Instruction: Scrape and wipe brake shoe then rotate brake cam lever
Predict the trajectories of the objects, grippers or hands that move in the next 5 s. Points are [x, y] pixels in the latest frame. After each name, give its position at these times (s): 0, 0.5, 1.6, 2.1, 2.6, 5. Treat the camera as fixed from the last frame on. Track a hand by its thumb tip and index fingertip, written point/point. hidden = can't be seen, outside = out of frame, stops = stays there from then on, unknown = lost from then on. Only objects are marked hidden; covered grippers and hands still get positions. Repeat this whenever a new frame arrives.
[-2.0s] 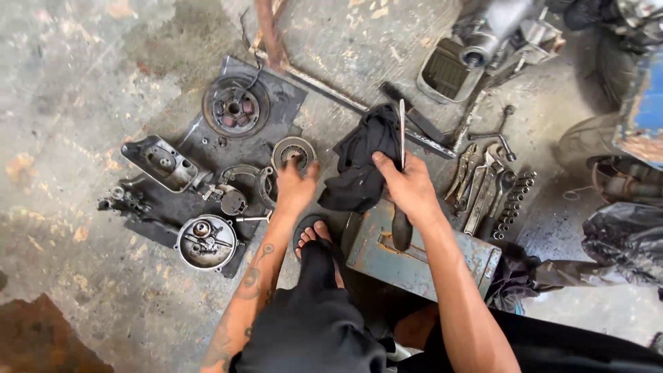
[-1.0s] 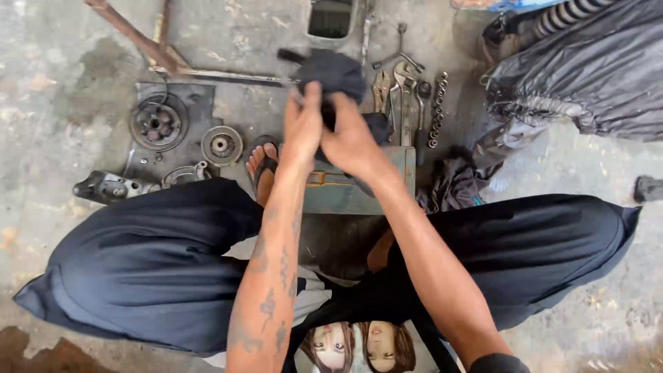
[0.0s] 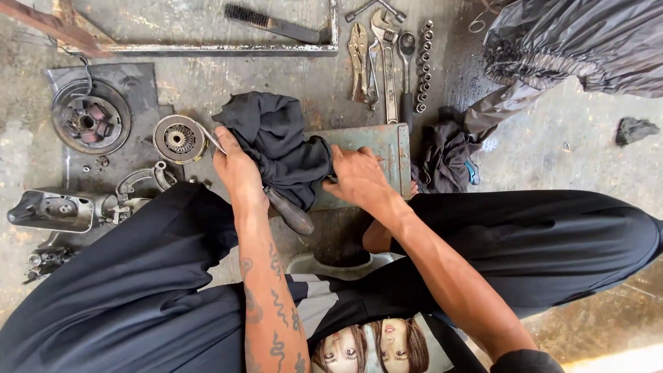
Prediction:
black cloth rag: [275, 140] [300, 126] [497, 146] [496, 157] [487, 148] [300, 133]
dark-handled screwdriver: [262, 186] [285, 176] [465, 175] [465, 178] [460, 171] [274, 108]
green metal toolbox: [350, 166] [359, 160] [532, 226] [523, 223] [526, 212] hidden
small white plastic stool: [337, 267] [337, 267] hidden hidden hidden [344, 225]
left hand: [221, 124]/[246, 132] [256, 111]/[263, 118] [475, 119]/[480, 132] [475, 131]/[476, 144] [461, 117]/[469, 133] [284, 99]/[280, 111]
right hand: [327, 182]/[333, 156] [333, 180]/[341, 180] [529, 169]/[528, 192] [531, 184]/[522, 196] [529, 174]/[532, 175] [302, 236]/[322, 237]

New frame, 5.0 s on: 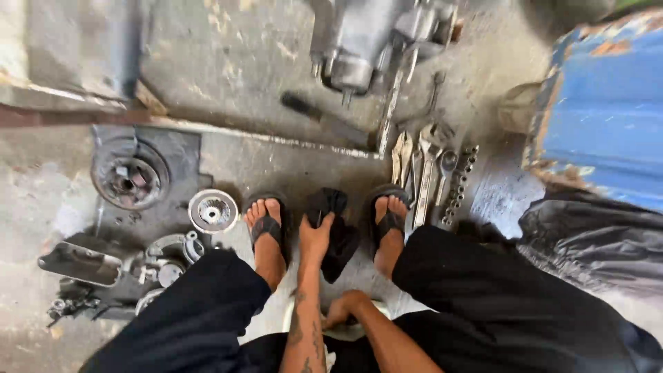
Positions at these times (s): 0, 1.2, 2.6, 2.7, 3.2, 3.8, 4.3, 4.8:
black cloth rag: [335, 228] [338, 189] [330, 188] stops
dark-handled screwdriver: [319, 220] hidden [303, 191] stops
small white plastic stool: [357, 323] [337, 294] hidden hidden hidden hidden hidden hidden
left hand: [331, 214]/[321, 212] [296, 182]/[293, 185] [324, 91]/[316, 71] [301, 71]/[306, 56] [322, 80]/[325, 69] [324, 80]/[327, 74] [323, 78]/[322, 72] [330, 84]/[330, 74]
right hand: [319, 332]/[334, 325] [344, 200]/[361, 190] [361, 117]/[367, 96] [367, 97]/[371, 79] [340, 84]/[344, 68] [337, 82]/[339, 71] stops

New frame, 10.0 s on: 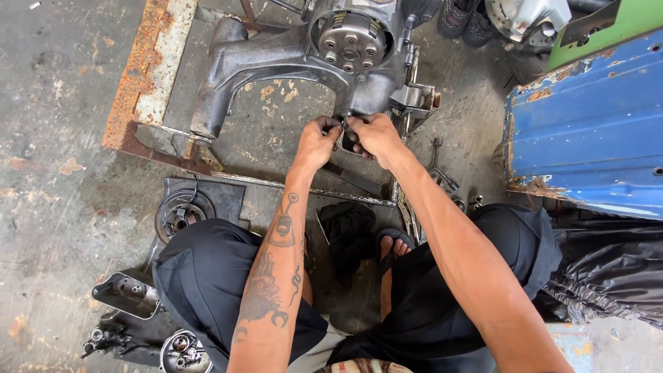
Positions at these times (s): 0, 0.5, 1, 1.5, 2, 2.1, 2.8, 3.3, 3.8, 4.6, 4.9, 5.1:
left hand: [338, 126]/[341, 125] [344, 121]/[342, 129] [343, 123]/[342, 130] [343, 122]/[344, 129] [341, 122]/[341, 129] [341, 122]/[340, 129] [343, 121]/[342, 128] [335, 127]/[336, 131] [340, 153]/[339, 159] [369, 205]/[365, 208] [352, 242]/[340, 225] [352, 252]/[349, 236]
right hand: [349, 122]/[347, 129] [347, 122]/[348, 128] [345, 124]/[346, 131] [347, 125]/[348, 130] [344, 137]/[348, 132] [347, 135]/[350, 131] [348, 137]/[351, 130] [337, 142]/[341, 138] [345, 164]/[344, 162] [382, 207]/[382, 205] [384, 209]/[388, 206] [372, 222]/[380, 216]

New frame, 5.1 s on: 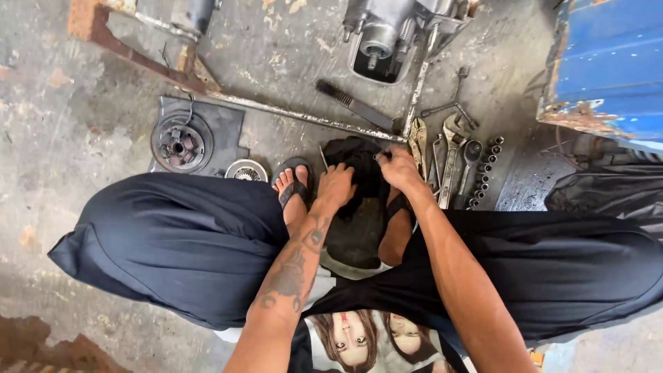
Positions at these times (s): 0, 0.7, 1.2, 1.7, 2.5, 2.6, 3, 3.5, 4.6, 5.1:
black cloth rag: [357, 168] [356, 182] stops
left hand: [355, 186]/[353, 170] [326, 167]/[319, 163] [310, 154]/[303, 154] [311, 153]/[305, 152] [328, 77]/[330, 68] [333, 58]/[335, 49] [346, 42]/[350, 32] [343, 42]/[346, 37] [346, 41]/[349, 33] [339, 44]/[346, 32]
right hand: [379, 155]/[388, 150] [348, 128]/[356, 126] [317, 102]/[325, 99] [311, 101]/[315, 99] [362, 74]/[362, 75] [368, 74]/[368, 80] [377, 52]/[386, 44] [352, 56]/[356, 42] [347, 64]/[348, 47] [350, 64]/[351, 62]

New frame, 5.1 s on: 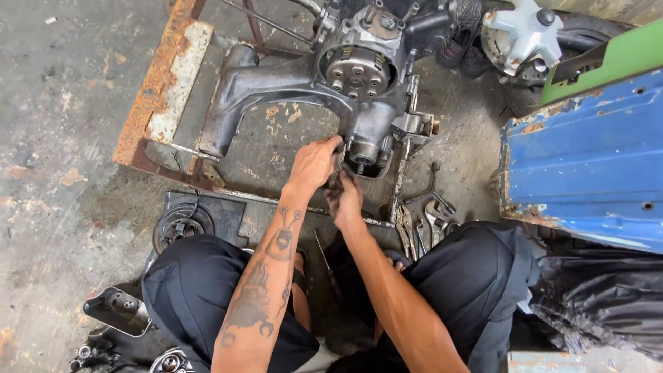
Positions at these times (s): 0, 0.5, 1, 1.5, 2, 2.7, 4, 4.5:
left hand: [334, 154]/[339, 145] [336, 149]/[335, 143] [336, 148]/[334, 143] [337, 148]/[338, 146] [335, 148]/[338, 144] [335, 149]/[337, 148] [285, 225]/[277, 222] [293, 228]/[287, 225]
right hand: [343, 166]/[344, 165] [336, 151]/[337, 147] [339, 153]/[343, 153] [348, 162]/[346, 153] [344, 154]/[346, 141] [338, 149]/[344, 146] [316, 196]/[322, 191] [310, 196]/[311, 193]

